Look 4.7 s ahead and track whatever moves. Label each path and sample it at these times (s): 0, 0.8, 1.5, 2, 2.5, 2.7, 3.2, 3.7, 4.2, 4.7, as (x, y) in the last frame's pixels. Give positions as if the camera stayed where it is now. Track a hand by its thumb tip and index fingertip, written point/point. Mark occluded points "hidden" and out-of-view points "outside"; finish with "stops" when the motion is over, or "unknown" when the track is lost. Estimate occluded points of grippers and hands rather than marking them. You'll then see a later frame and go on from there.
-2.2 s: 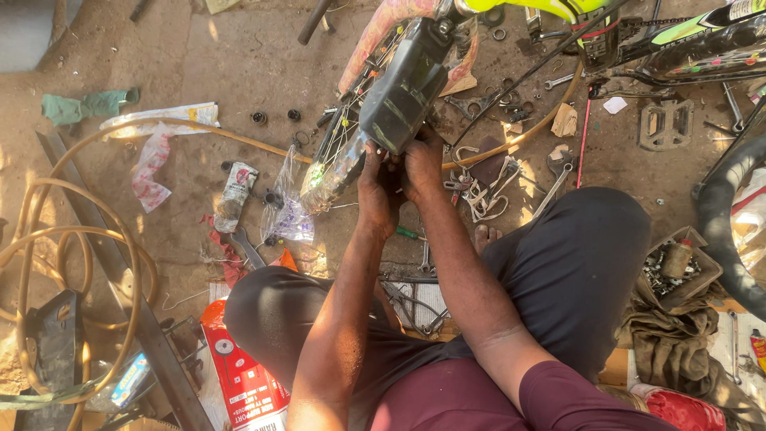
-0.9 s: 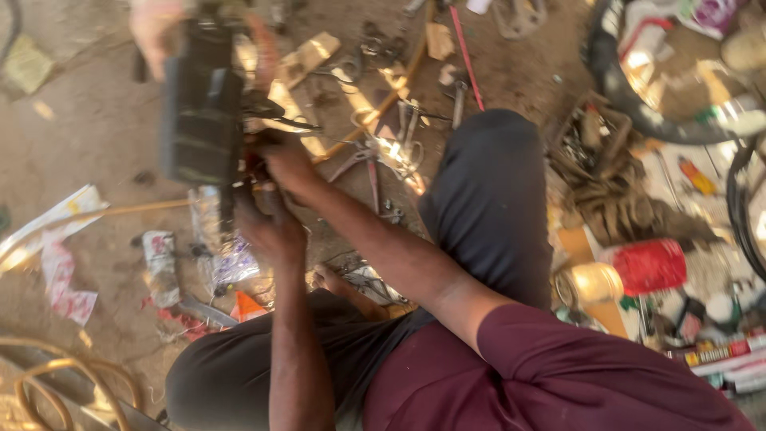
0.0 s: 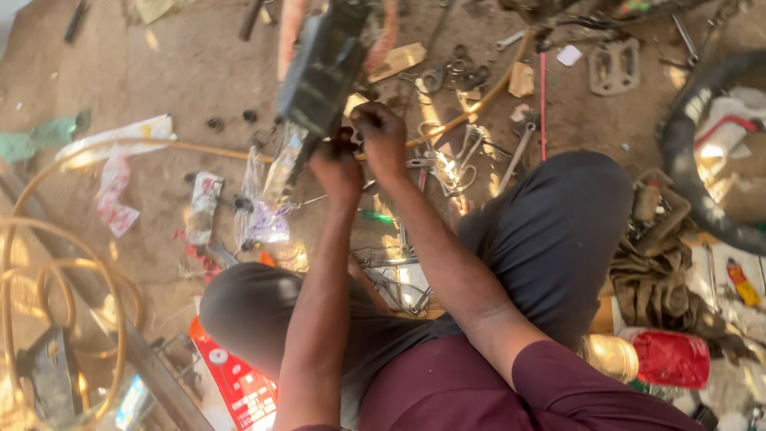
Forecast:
bicycle front wheel with black mudguard: (318, 89) (333, 84) stops
right hand: (356, 119)/(353, 119) (334, 144)/(332, 122) stops

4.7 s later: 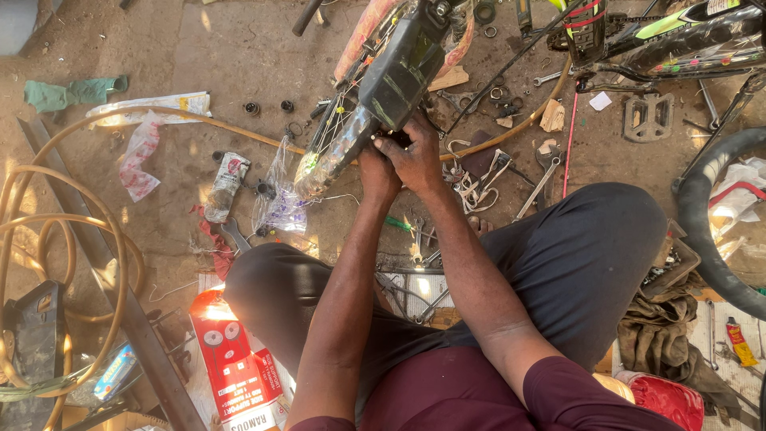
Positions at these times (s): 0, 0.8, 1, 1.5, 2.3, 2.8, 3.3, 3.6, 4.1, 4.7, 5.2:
left hand: (393, 138)/(386, 130) (392, 138)/(389, 131) (393, 138)/(388, 130) (392, 139)/(391, 133) (395, 138)/(391, 133) (390, 137)/(386, 127) (390, 137)/(383, 127) (392, 138)/(383, 128) (393, 141)/(387, 131) (391, 154)/(388, 150) (353, 146)/(357, 131)
right hand: (376, 141)/(382, 121) (376, 140)/(381, 119) (376, 141)/(381, 120) (376, 141)/(381, 121) (377, 140)/(382, 120) (377, 141)/(381, 119) (376, 142)/(379, 119) (374, 143)/(378, 119) (376, 142)/(381, 118) (397, 132)/(388, 134) (393, 134)/(386, 135)

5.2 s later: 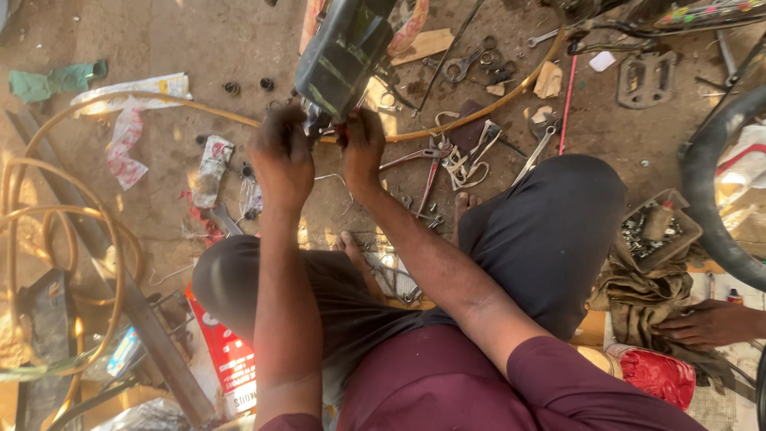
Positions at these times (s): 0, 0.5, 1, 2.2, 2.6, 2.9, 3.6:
bicycle front wheel with black mudguard: (343, 57) (344, 64) (346, 62) (363, 59) (347, 61) stops
left hand: (302, 125)/(306, 110) (315, 100)/(315, 97) (316, 98)/(313, 89) (303, 95)/(306, 105) (302, 89)/(307, 94) stops
right hand: (356, 111)/(349, 112) (357, 106)/(349, 97) (360, 103)/(353, 96) (376, 92)/(356, 84) (357, 100)/(347, 104) (353, 86)/(342, 89) (349, 84)/(347, 84)

